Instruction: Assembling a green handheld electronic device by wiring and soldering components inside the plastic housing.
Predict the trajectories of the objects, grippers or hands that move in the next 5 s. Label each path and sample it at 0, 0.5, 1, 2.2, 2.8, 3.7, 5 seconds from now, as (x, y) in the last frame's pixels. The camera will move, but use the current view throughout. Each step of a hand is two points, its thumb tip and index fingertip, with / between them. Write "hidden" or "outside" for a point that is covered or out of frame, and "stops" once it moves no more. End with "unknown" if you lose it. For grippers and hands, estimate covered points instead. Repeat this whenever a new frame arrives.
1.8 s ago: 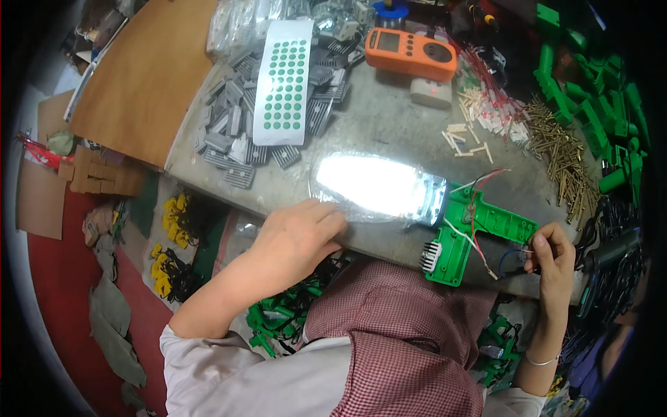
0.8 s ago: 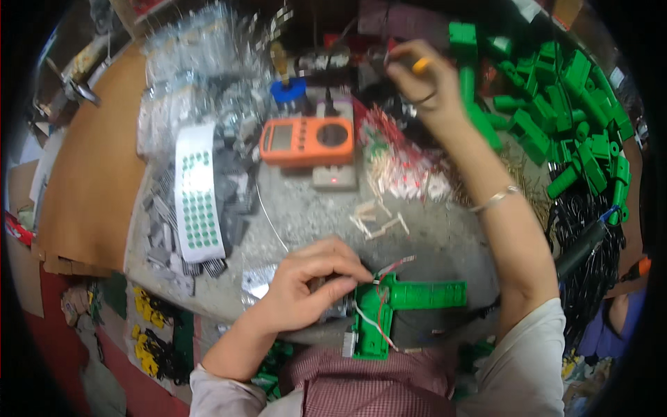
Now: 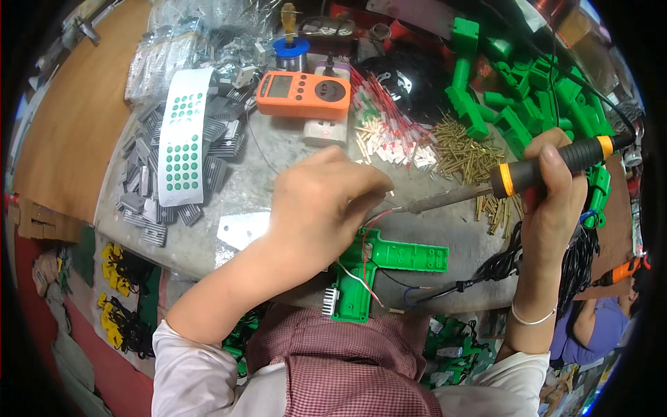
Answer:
black and orange soldering iron: (515, 178) (511, 174) (511, 172) (573, 271) (544, 281) (541, 272) (510, 275)
thin solder wire: (269, 165) (266, 162) (268, 162) (281, 203) (289, 203) (312, 193) (288, 202)
left hand: (366, 200)/(381, 186) (364, 201)/(378, 184) (370, 205)/(383, 187) (344, 275)/(357, 272) (402, 269)/(413, 263) (413, 267)/(420, 258) (368, 288)/(387, 272)
right hand: (546, 139)/(528, 150) (545, 136)/(526, 151) (543, 138)/(527, 151) (617, 248)/(599, 234) (593, 238)/(575, 238) (586, 222)/(569, 227) (551, 232)/(532, 239)

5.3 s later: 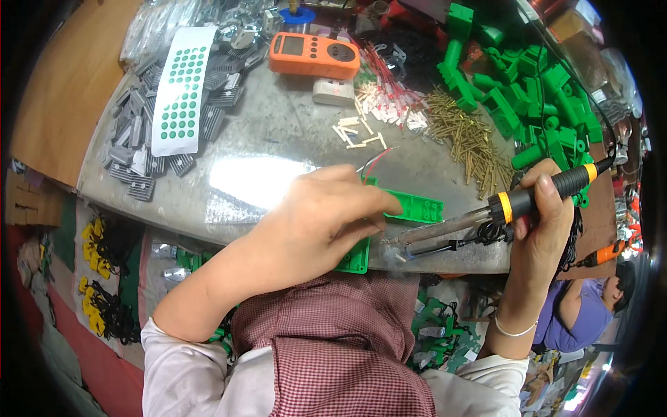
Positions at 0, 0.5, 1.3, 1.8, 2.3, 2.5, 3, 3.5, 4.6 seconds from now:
black and orange soldering iron: (513, 205) (517, 204) (375, 30) (369, 45) (418, 20) (393, 18) stops
black power cord: (455, 245) (455, 245) (455, 245) (455, 245) (455, 245) (455, 245) (465, 238) (474, 237) (455, 252)
thin solder wire: (294, 130) (263, 138) (230, 150) stops
left hand: (374, 232)/(395, 211) (259, 141)/(265, 125) (370, 233)/(381, 222) (375, 228)/(382, 217) (370, 232)/(381, 219) (371, 236)/(382, 225) (367, 220)/(376, 209) (370, 226)/(380, 207) (373, 179)/(373, 173)

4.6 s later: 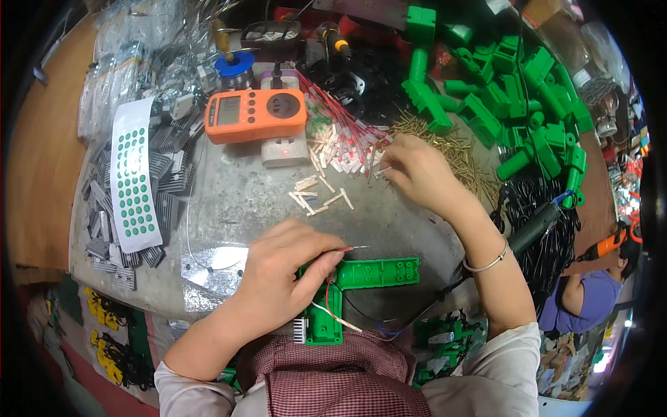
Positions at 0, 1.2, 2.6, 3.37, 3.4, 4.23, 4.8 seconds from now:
black power cord: (443, 293) (443, 293) (443, 293) (471, 270) (471, 268) (490, 250) (489, 252)
small white insulating sleeve: (381, 172) (382, 222) (366, 237) hidden hidden (417, 267) (393, 279)
left hand: (335, 254)/(335, 248) (336, 249)/(335, 240) (333, 259)/(331, 229) (351, 297)/(352, 266) (363, 313)/(366, 282) (362, 283)/(366, 279) (367, 284)/(370, 280)
right hand: (389, 172)/(391, 165) (378, 229)/(374, 218) (363, 245)/(363, 237) (392, 316)/(389, 307) (390, 315)/(388, 309) (413, 270)/(415, 261) (402, 279)/(405, 271)

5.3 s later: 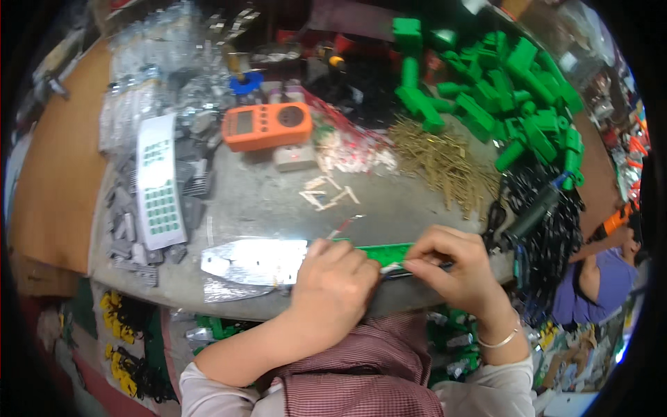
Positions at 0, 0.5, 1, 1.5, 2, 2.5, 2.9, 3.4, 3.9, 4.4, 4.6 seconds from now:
black power cord: (490, 240) (441, 263) (450, 235) (438, 247) (439, 251) (434, 248) (425, 253) (440, 247) stops
small white insulating sleeve: (392, 268) (377, 247) (362, 226) stops
metal thermostat with probe strip: hidden hidden hidden hidden hidden hidden (200, 165) (233, 108) (273, 96) (282, 117) (431, 254)
left hand: (369, 277)/(368, 272) (359, 301)/(358, 259) (340, 264)/(341, 254) (386, 382)/(353, 374) (210, 97)/(203, 94) (175, 127)/(176, 124) (199, 133)/(198, 133) (226, 101)/(213, 102) (272, 89)/(269, 87) (307, 27)/(317, 24) (437, 221)/(455, 201)
right hand: (410, 267)/(414, 257) (446, 283)/(454, 255) (435, 241)/(433, 233) (436, 225)/(434, 214) (438, 231)/(436, 222) (437, 254)/(435, 247) (423, 266)/(420, 258) (396, 232)/(391, 222) (398, 245)/(394, 235) (413, 172)/(432, 76) (406, 228)/(425, 95)

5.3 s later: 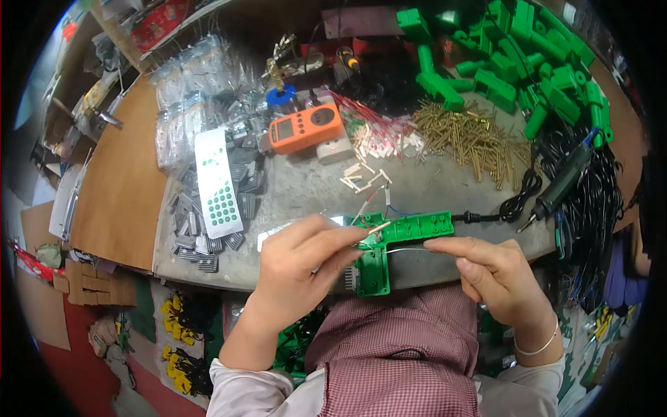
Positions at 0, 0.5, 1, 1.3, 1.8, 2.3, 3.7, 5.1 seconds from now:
metal thermostat with probe strip: (459, 261) (455, 314) (446, 320) (465, 282) (446, 284) (419, 285) (396, 338) (404, 324)
left hand: (357, 251)/(359, 230) (347, 335)/(349, 324) (349, 305)/(353, 293) (325, 270)/(323, 236) (330, 263)/(322, 216) (320, 258)/(334, 219) (328, 260)/(347, 229) (372, 304)/(376, 288)
right hand: (459, 262)/(433, 244) (471, 323)/(430, 308) (453, 320)/(420, 302) (471, 292)/(450, 262) (452, 286)/(425, 260) (422, 283)/(396, 255) (373, 315)/(362, 270) (402, 332)/(392, 307)

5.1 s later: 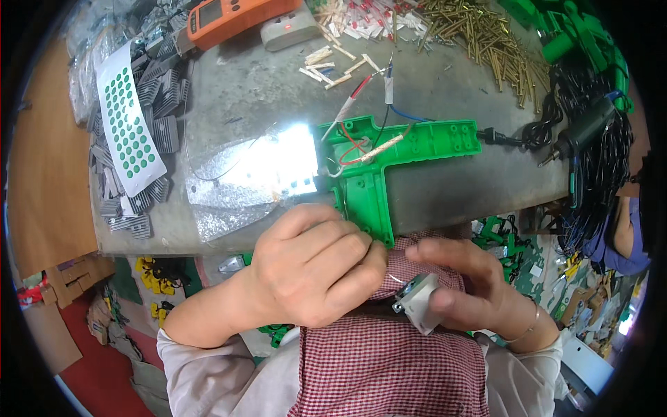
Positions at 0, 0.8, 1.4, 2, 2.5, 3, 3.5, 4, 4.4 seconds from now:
metal thermostat with probe strip: (419, 302) (389, 180) (378, 196) (348, 203) (354, 201) (338, 202) (356, 209) (358, 219) (359, 216)
left hand: (367, 265)/(374, 247) (349, 230)/(365, 219) (338, 232)/(357, 219) (331, 247)/(332, 219) (320, 244)/(329, 234) (310, 215)/(320, 202) (341, 245)/(339, 203) (342, 244)/(347, 209) (342, 233)/(339, 218)
right hand: (413, 305)/(408, 290) (376, 215)/(410, 160) (392, 218)/(390, 167) (361, 228)/(362, 183) (363, 222)/(358, 172) (352, 219)/(341, 167) (370, 230)/(365, 178) (378, 228)/(366, 187) (395, 184)/(383, 158)

